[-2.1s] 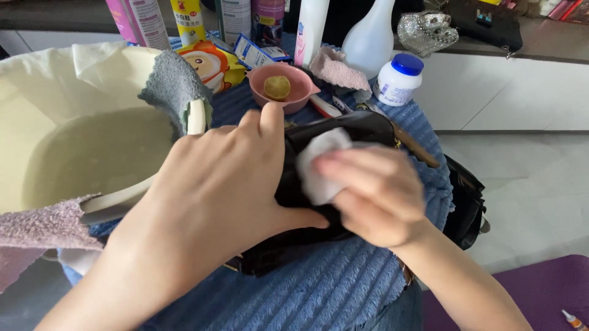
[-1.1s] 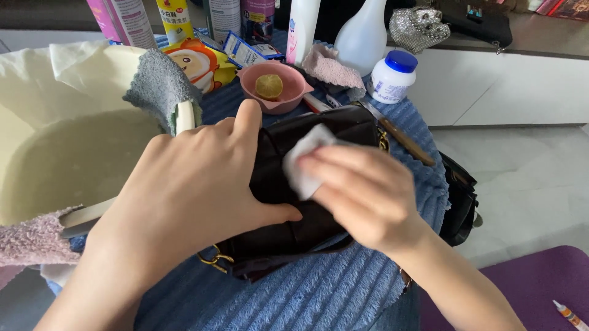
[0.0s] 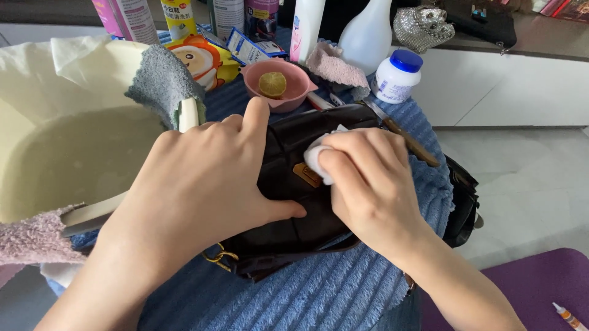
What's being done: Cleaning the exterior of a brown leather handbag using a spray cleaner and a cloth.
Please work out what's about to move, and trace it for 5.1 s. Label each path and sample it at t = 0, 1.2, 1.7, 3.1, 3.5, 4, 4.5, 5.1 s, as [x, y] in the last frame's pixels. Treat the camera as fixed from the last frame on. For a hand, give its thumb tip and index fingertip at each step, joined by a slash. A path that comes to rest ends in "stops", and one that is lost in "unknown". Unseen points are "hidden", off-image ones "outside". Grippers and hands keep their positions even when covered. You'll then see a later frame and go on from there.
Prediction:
white cleaning wipe: [319, 156] [302, 164] [307, 177] [341, 166] [331, 191] [345, 177] [341, 174] [353, 136]
left hand: [302, 217]/[251, 125] [301, 214]/[255, 113] [304, 209]/[255, 116] [303, 213]/[249, 125] stops
right hand: [329, 150]/[325, 165] [305, 168]/[294, 168] [315, 172]/[317, 194] [356, 159]/[353, 180] [342, 183]/[349, 210] [372, 167]/[359, 183] [369, 167]/[363, 182] [355, 166]/[357, 145]

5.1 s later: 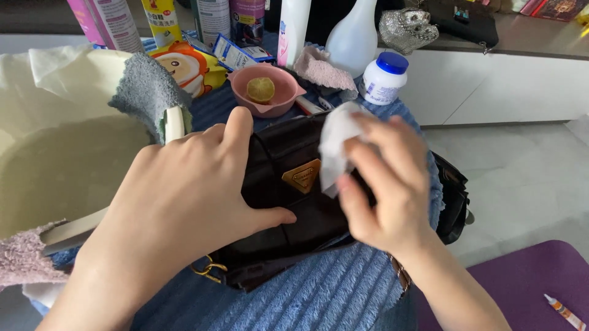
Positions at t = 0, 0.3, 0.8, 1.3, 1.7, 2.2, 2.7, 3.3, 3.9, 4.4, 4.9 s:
white cleaning wipe: [339, 143] [346, 149] [348, 145] [357, 137] [341, 189] [342, 173] [352, 179] [367, 138] [339, 150] stops
left hand: [291, 223]/[235, 136] [291, 223]/[231, 140] [292, 220]/[233, 139] [290, 222]/[233, 139] [291, 221]/[233, 134] [291, 221]/[231, 139] [291, 221]/[231, 143] [291, 223]/[235, 141] [290, 221]/[229, 148] [292, 220]/[227, 149] [289, 219]/[226, 152]
right hand: [341, 173]/[342, 151] [352, 158]/[352, 162] [339, 160]/[354, 141] [370, 147]/[362, 147] [363, 174]/[356, 205] [355, 174]/[339, 198] [377, 171]/[364, 203] [372, 167]/[358, 145] [329, 198]/[324, 183] [338, 202]/[337, 192] [336, 217]/[320, 171]

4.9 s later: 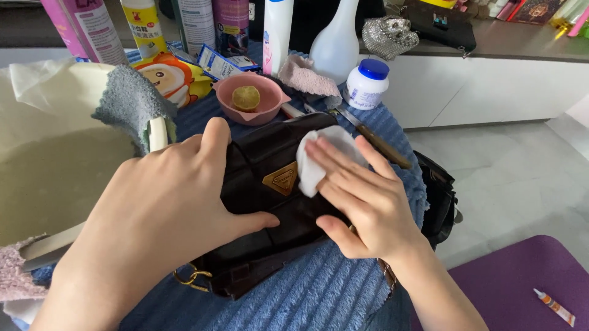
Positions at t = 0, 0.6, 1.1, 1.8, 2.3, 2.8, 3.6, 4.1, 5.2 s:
dark brown leather handbag: [271, 202] [272, 202] [272, 203] [273, 202] [271, 203] [275, 203] [288, 199] [297, 203] [281, 191]
white cleaning wipe: [322, 156] [318, 166] [335, 153] [316, 187] [326, 205] [340, 202] [331, 226] [379, 236] [227, 113]
left hand: [275, 225]/[210, 160] [276, 226]/[213, 159] [277, 225]/[214, 155] [279, 223]/[210, 164] [229, 250]/[231, 166] [244, 233]/[236, 156] [208, 84]/[191, 133] [179, 90]/[195, 63] [147, 83]/[202, 27]
right hand: [318, 220]/[304, 176] [319, 236]/[301, 185] [328, 193]/[325, 158] [324, 213]/[319, 211] [341, 216]/[321, 208] [366, 198]/[354, 204] [321, 235]/[337, 242] [391, 234]/[385, 224] [221, 130]/[217, 125]

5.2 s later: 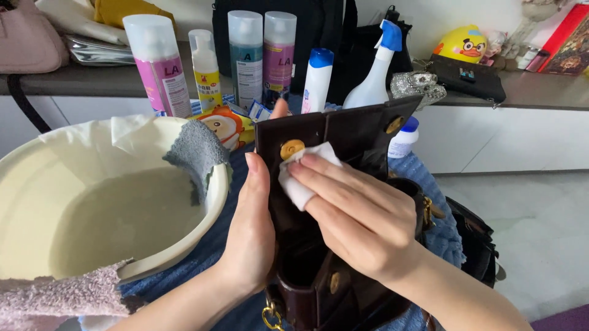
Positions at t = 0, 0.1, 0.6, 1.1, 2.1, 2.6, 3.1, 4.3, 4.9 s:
dark brown leather handbag: [341, 239] [338, 241] [342, 260] [339, 259] [341, 271] [326, 250] [335, 248] [333, 247] [323, 246]
white cleaning wipe: [304, 175] [305, 174] [287, 138] [309, 171] [289, 183] [339, 153] [299, 193] [300, 220] [296, 216]
left hand: [251, 153]/[281, 106] [252, 155]/[276, 108] [257, 163]/[288, 131] [260, 157]/[280, 114] [250, 162]/[300, 130] [261, 169]/[294, 122] [256, 160]/[283, 117] [247, 153]/[278, 115] [249, 153]/[285, 119]
right hand: [299, 188]/[295, 183] [298, 186]/[294, 180] [289, 187]/[269, 148] [314, 197]/[293, 186] [290, 223]/[277, 208] [338, 198]/[329, 196] [303, 244]/[288, 216] [319, 270]/[295, 250] [313, 255]/[291, 250]

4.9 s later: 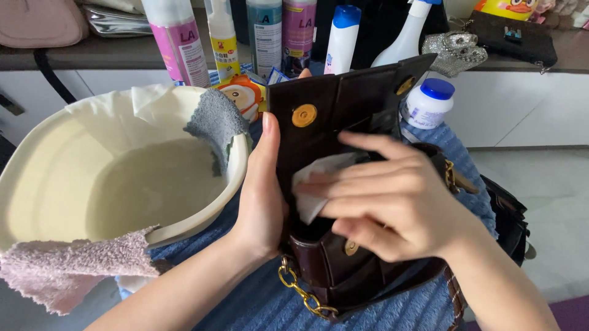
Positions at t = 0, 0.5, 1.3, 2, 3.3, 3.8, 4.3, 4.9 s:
dark brown leather handbag: [345, 216] [346, 215] [351, 222] [349, 222] [338, 209] [325, 215] [333, 222] [337, 228]
white cleaning wipe: [318, 184] [330, 147] [351, 111] [380, 80] [394, 180] [365, 228] [352, 243] [304, 154]
left hand: [268, 115]/[306, 80] [268, 120]/[283, 99] [264, 122]/[302, 105] [269, 129]/[312, 108] [276, 125]/[295, 104] [275, 181]/[285, 161] [299, 222]/[259, 150] [281, 222]/[291, 204]
right hand: [335, 224]/[312, 219] [334, 210]/[311, 175] [329, 210]/[330, 145] [345, 173]/[368, 81] [422, 167]/[413, 176] [363, 275]/[370, 258] [370, 286]/[372, 254] [300, 155]/[301, 142]

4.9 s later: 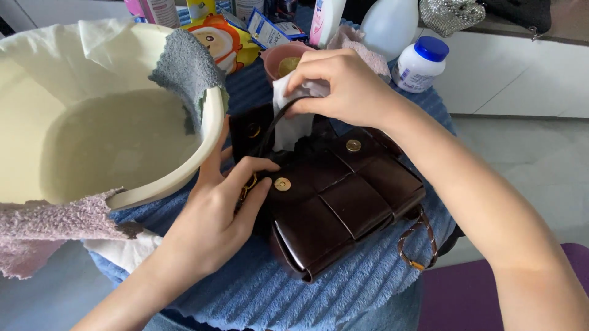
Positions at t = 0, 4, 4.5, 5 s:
dark brown leather handbag: [327, 193] [306, 191] [306, 191] [312, 186]
white cleaning wipe: [293, 112] [343, 157] [351, 161] [317, 196]
right hand: [289, 113]/[290, 98] [328, 242]/[319, 172] [350, 232]/[337, 177] [321, 297]/[298, 225]

